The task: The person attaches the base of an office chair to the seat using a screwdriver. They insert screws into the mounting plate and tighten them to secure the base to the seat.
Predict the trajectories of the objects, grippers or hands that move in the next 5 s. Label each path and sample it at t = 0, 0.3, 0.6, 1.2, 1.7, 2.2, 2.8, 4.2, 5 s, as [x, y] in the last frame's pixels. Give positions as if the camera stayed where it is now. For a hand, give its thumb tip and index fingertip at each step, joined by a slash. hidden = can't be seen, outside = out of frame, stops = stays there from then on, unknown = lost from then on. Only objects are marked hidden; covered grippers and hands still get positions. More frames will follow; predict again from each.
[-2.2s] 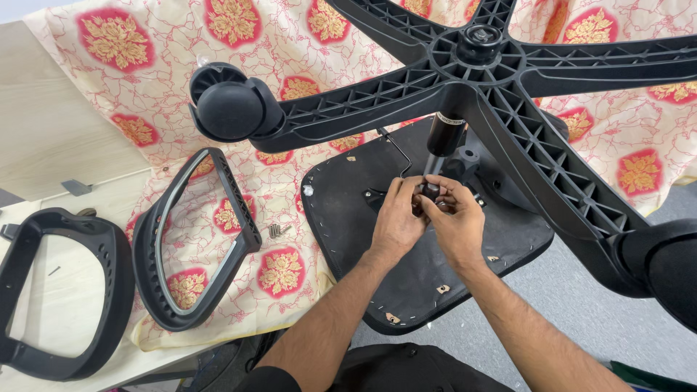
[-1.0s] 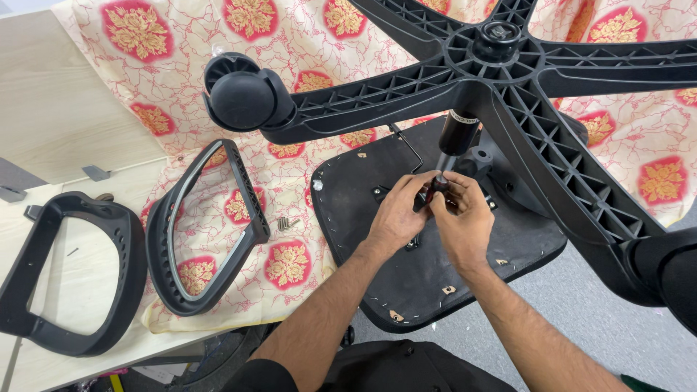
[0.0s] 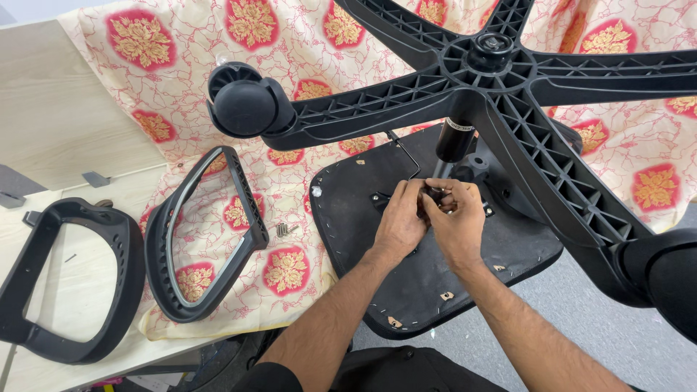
left hand: [429, 213]/[427, 185] [427, 207]/[429, 178] [422, 203]/[423, 181] [425, 205]/[419, 178] [427, 208]/[443, 176] [427, 213]/[443, 194] [438, 209]/[445, 192] [435, 215]/[441, 196] [432, 224]/[438, 206]
right hand: [423, 199]/[430, 184] [426, 198]/[435, 179] [417, 202]/[429, 184] [419, 201]/[425, 179] [424, 201]/[438, 188] [421, 206]/[435, 190] [431, 201]/[440, 186] [429, 206]/[436, 181] [431, 216]/[440, 184]

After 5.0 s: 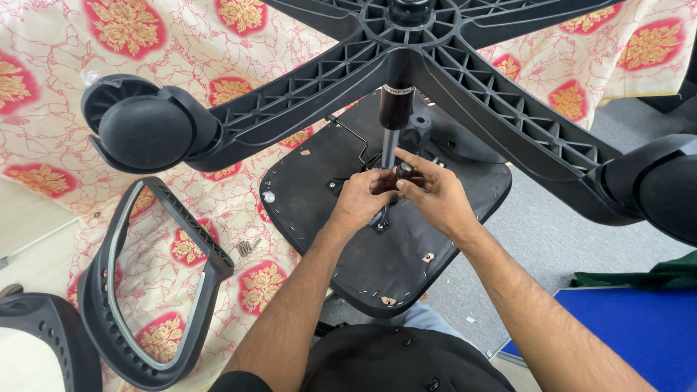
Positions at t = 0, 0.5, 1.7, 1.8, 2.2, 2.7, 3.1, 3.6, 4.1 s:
left hand: [400, 192]/[400, 173] [407, 195]/[399, 186] [411, 197]/[402, 182] [413, 198]/[405, 184] [414, 187]/[405, 167] [410, 179]/[393, 160] [409, 181]/[395, 165] [411, 179]/[401, 165] [411, 173]/[399, 163]
right hand: [399, 184]/[398, 150] [407, 185]/[398, 156] [409, 178]/[397, 150] [400, 177]/[399, 154] [405, 174]/[403, 150] [405, 174]/[403, 152] [399, 172]/[401, 155] stops

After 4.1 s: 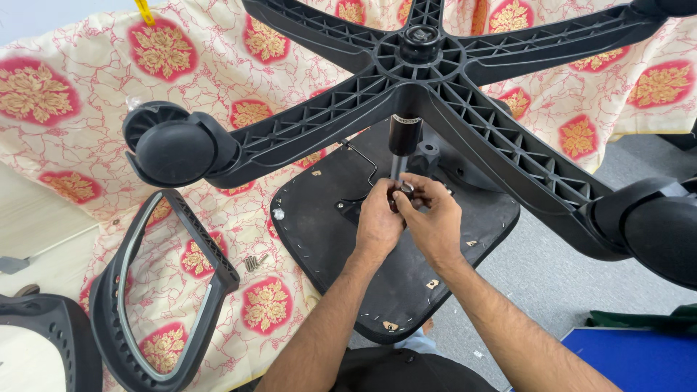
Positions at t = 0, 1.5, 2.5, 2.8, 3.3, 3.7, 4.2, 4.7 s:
red and black screwdriver: [402, 194] [395, 196] [386, 197] [388, 195] [389, 196] [385, 196] [391, 197] [404, 201]
left hand: [411, 200]/[402, 189] [406, 202]/[401, 191] [398, 206]/[389, 191] [395, 207]/[391, 192] [401, 210]/[394, 199] [400, 205]/[387, 196] [402, 208]/[392, 188] [396, 220]/[396, 204]
right hand: [398, 195]/[402, 180] [391, 197]/[395, 183] [387, 195]/[388, 180] [384, 198]/[388, 180] [391, 195]/[394, 180] [388, 195]/[391, 180] [399, 192]/[395, 175] [410, 191]/[417, 170]

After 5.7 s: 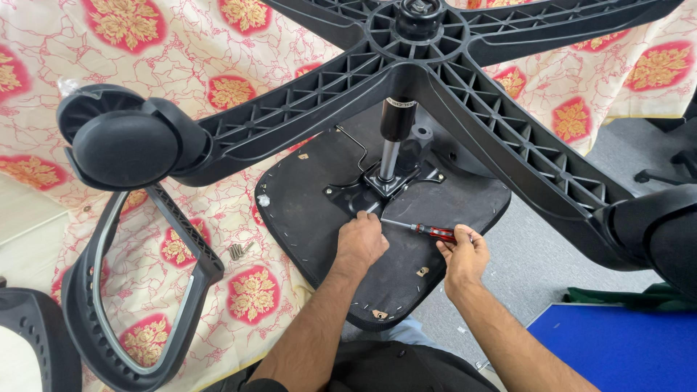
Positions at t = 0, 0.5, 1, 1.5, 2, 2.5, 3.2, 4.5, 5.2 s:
red and black screwdriver: [430, 231] [421, 228] [422, 230] [420, 232] [420, 234] [414, 216] [343, 266] [300, 279] [383, 260]
small metal screw: hidden hidden hidden hidden [366, 222] [344, 231] [293, 258] [243, 258] [245, 251]
left hand: [377, 236]/[368, 225] [374, 236]/[373, 232] [377, 237]/[368, 225] [378, 233]/[368, 239] [370, 221]/[370, 223] [342, 217]/[343, 218] [304, 255]/[301, 254] [240, 263]/[238, 258] [309, 249]/[288, 245]
right hand: [460, 229]/[459, 229] [452, 230]/[454, 227] [447, 230]/[445, 229] [448, 228]/[445, 229] [447, 230]/[445, 233] [446, 186]/[439, 188] [305, 253]/[303, 253] [258, 264]/[258, 255] [354, 230]/[364, 224]

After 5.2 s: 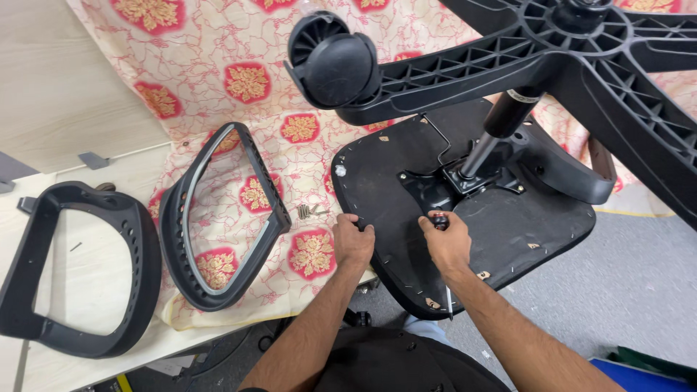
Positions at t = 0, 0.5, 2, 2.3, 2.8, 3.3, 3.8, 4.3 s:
red and black screwdriver: [443, 256] [448, 229] [347, 209] [346, 215] [346, 230] [354, 235] [386, 197] [425, 203]
black office chair seat with wheeled base: [507, 117] [488, 126] [496, 130] [495, 132] [494, 129] [494, 137] [496, 128] [496, 128]
left hand: [371, 228]/[352, 220] [374, 202]/[358, 181] [374, 220]/[347, 227] [372, 225]/[348, 236] [373, 237]/[349, 246] [376, 245]/[346, 251] [392, 206]/[385, 205] [415, 206]/[413, 183]
right hand: [422, 220]/[431, 218] [449, 196]/[460, 186] [464, 141]/[461, 153] [458, 153]/[456, 164] [453, 158]/[457, 169] [452, 158]/[453, 167] [441, 181]/[467, 174] [414, 203]/[421, 192]

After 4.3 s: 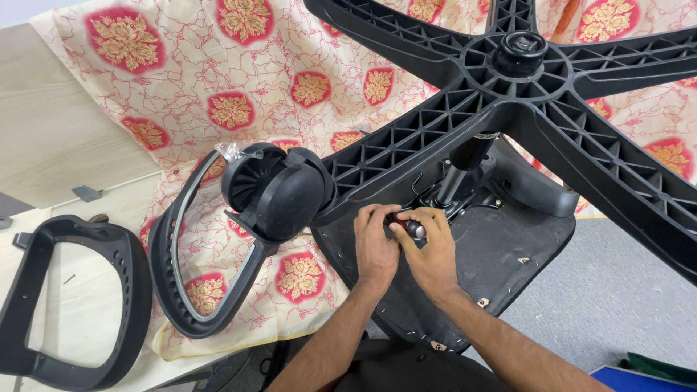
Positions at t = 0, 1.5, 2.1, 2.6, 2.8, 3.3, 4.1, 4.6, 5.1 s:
red and black screwdriver: [407, 228] hidden hidden hidden hidden hidden [409, 176] [412, 175] hidden
left hand: [398, 229]/[394, 207] [396, 206]/[383, 208] [392, 207]/[382, 201] [388, 195]/[378, 193] [383, 199]/[378, 198] [378, 197]/[377, 190] [387, 191]/[385, 182] [397, 183]/[385, 186] [387, 186]/[383, 180]
right hand: [395, 229]/[402, 217] [372, 176]/[377, 172] [386, 182]/[380, 162] [384, 191]/[389, 191] [383, 187]/[386, 188] [386, 176]/[394, 184] [393, 173]/[397, 172] [395, 167]/[402, 161] [404, 183]/[392, 166]

